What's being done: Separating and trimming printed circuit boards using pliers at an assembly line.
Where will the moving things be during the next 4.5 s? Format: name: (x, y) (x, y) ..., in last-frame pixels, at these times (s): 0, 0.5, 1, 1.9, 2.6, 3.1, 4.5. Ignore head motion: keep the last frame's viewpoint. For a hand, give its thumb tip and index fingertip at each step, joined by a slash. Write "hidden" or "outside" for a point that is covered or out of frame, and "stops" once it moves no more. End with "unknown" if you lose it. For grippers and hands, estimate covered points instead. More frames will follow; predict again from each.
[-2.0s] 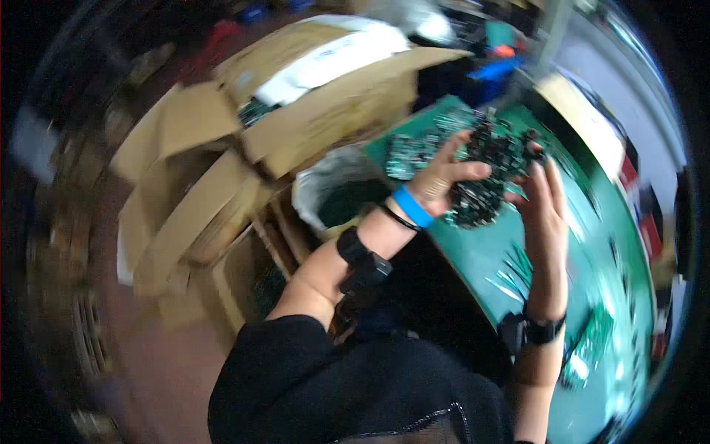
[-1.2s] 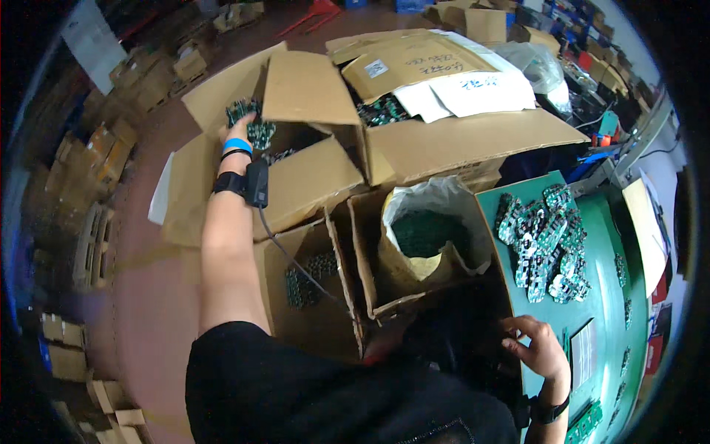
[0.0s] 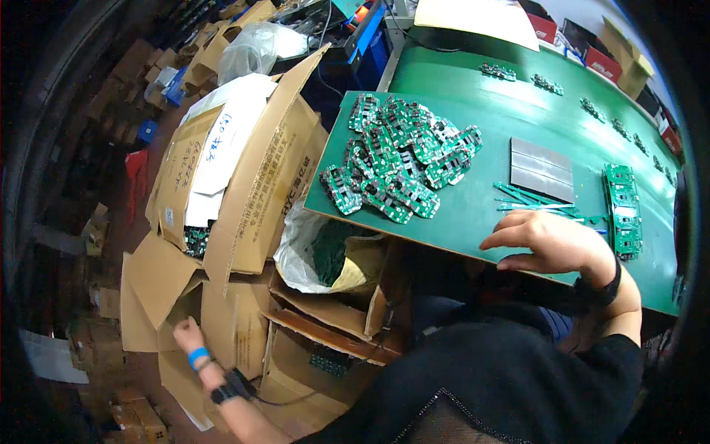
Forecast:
bunch of small green circuit boards: (446, 153) (446, 153) (443, 152) (428, 141) (412, 118) (409, 120) (445, 104)
left hand: (191, 316)/(190, 320) outside outside outside outside (399, 147)/(394, 126) (451, 101)/(444, 88)
right hand: (503, 270)/(488, 248) (495, 265)/(475, 245) (457, 159)/(449, 123) (439, 152)/(443, 119) (425, 126)/(429, 123) (413, 126)/(429, 111) (456, 109)/(447, 92)

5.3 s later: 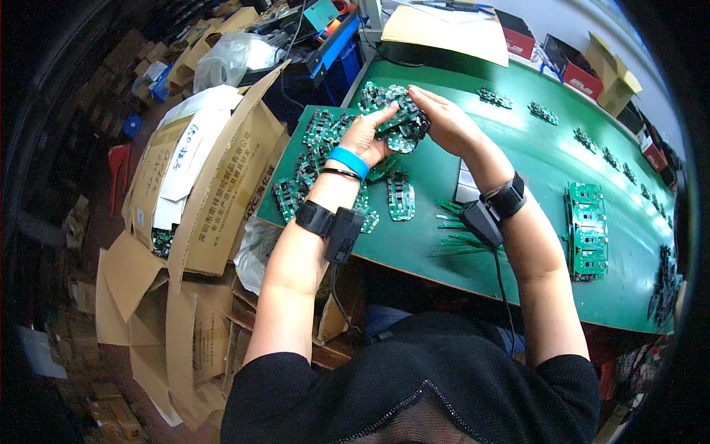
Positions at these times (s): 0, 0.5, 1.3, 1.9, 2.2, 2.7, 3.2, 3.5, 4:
bunch of small green circuit boards: (396, 117) (324, 153) (159, 304) hidden hidden hidden hidden hidden hidden
small green circuit board: hidden hidden (384, 159) (384, 159) (384, 159) (386, 158) (360, 131) hidden hidden
small green circuit board: (401, 196) (401, 196) (401, 196) (401, 196) (401, 196) (401, 196) (396, 192) (397, 210) (415, 133)
left hand: (393, 104)/(400, 100) (326, 145)/(335, 121) (140, 289)/(138, 291) (147, 273)/(140, 274) (138, 285)/(129, 291) (213, 287)/(194, 283) (404, 228)/(405, 211) (394, 234)/(394, 223) (430, 136)/(421, 113)
right hand: (404, 104)/(406, 88) (424, 75)/(403, 66) (457, 210)/(449, 183) (493, 241)/(486, 217) (442, 193)/(437, 175) (397, 140)/(402, 137) (373, 126)/(382, 127) (351, 160)/(352, 154) (447, 174)/(454, 143)

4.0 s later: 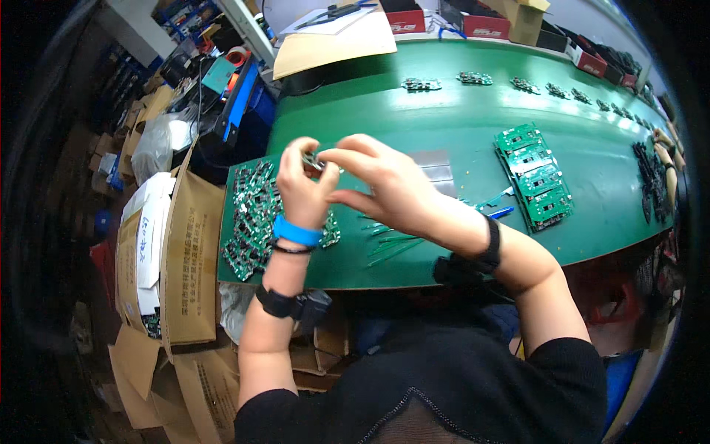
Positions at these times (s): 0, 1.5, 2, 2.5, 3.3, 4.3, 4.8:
small green circuit board: (314, 162) (401, 102) stops
green panel of four circuit boards: (532, 176) (471, 163) (377, 227) (375, 225) (383, 240) (390, 236) (390, 237)
blue-handled cutting pliers: (495, 210) (495, 210) (495, 210) (503, 231) (425, 196) stops
left hand: (330, 159)/(313, 141) (452, 164)/(458, 152) (333, 205)/(367, 191) (329, 198)/(368, 182) (336, 218)/(377, 203) (345, 214)/(373, 194) (345, 216)/(372, 196)
right hand: (343, 192)/(336, 163) (476, 224)/(502, 153) (493, 270)/(494, 206) (526, 227)/(519, 197) (437, 207)/(421, 170) (441, 209)/(424, 168) (442, 212)/(424, 170)

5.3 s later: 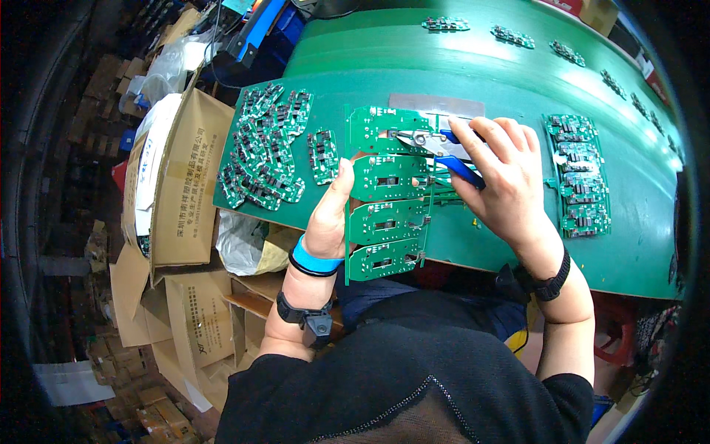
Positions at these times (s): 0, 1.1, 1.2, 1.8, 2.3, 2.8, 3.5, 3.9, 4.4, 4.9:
green panel of four circuit boards: (388, 194) (352, 182) (358, 187) (357, 177) (385, 172) (379, 173) (371, 173) (365, 175) (360, 149) (378, 146)
blue-handled cutting pliers: (439, 147) (447, 147) (436, 157) (445, 148) (433, 159) (432, 158) (452, 138) (443, 147) (436, 166) (428, 169)
left hand: (338, 154)/(386, 137) (298, 156)/(357, 136) (300, 157)/(358, 135) (296, 151)/(356, 126) (337, 137)/(386, 126) unknown
right hand: (463, 177)/(456, 122) (469, 169)/(465, 126) (459, 181)/(453, 136) (467, 170)/(461, 122) (460, 185)/(447, 133) (466, 191)/(448, 134) (473, 168)/(470, 121) (466, 174)/(461, 133) (464, 186)/(451, 134) (457, 193)/(443, 142)

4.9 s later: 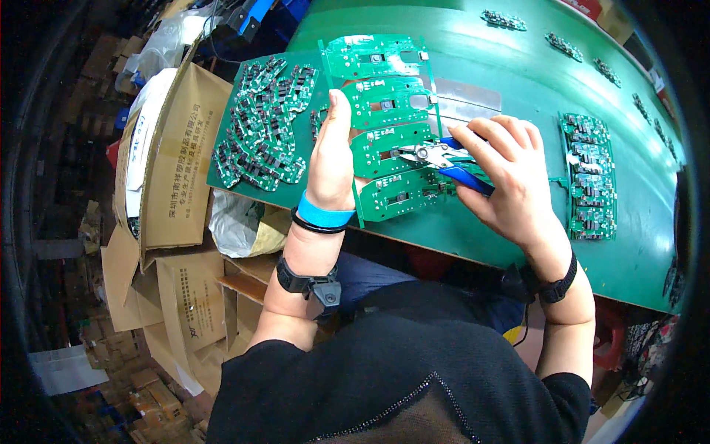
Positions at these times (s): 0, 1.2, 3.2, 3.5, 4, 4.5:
green panel of four circuit boards: (387, 128) (386, 126) (360, 114) (368, 110) stops
blue-handled cutting pliers: (444, 158) (444, 158) (441, 173) stops
left hand: (331, 90)/(381, 76) (327, 86)/(380, 72) (296, 85)/(350, 69) (308, 73)/(364, 63) (305, 70)/(363, 58) (307, 68)/(356, 55)
right hand: (467, 184)/(458, 129) (468, 187)/(458, 130) (470, 193)/(455, 139) (468, 196)/(450, 142) (471, 197)/(446, 140) (471, 194)/(451, 146)

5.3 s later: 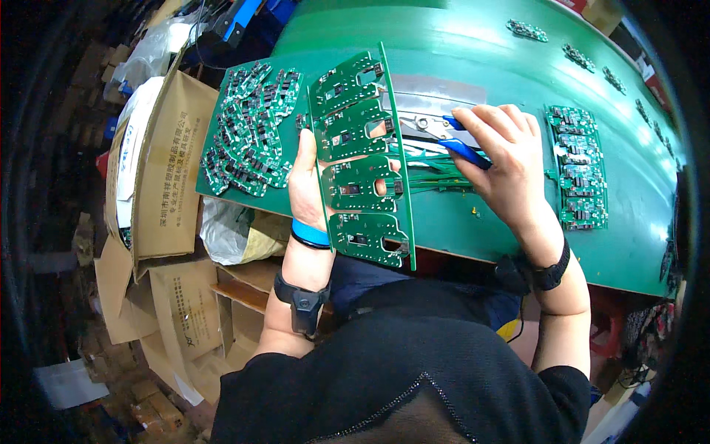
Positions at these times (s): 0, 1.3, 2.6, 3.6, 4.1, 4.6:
green panel of four circuit boards: (358, 160) (404, 187) (453, 74) (387, 43) (377, 42) (402, 80)
blue-handled cutting pliers: (442, 130) (487, 206) stops
left hand: (304, 124)/(364, 103) (337, 126)/(398, 124) (467, 75)/(465, 42) (394, 16)/(394, 23) (383, 12)/(384, 20) (441, 34)/(437, 51)
right hand: (465, 156)/(461, 112) (483, 168)/(486, 165) (462, 146)/(473, 147) (504, 120)/(494, 103) (491, 135)/(489, 125) (476, 85)/(468, 66)

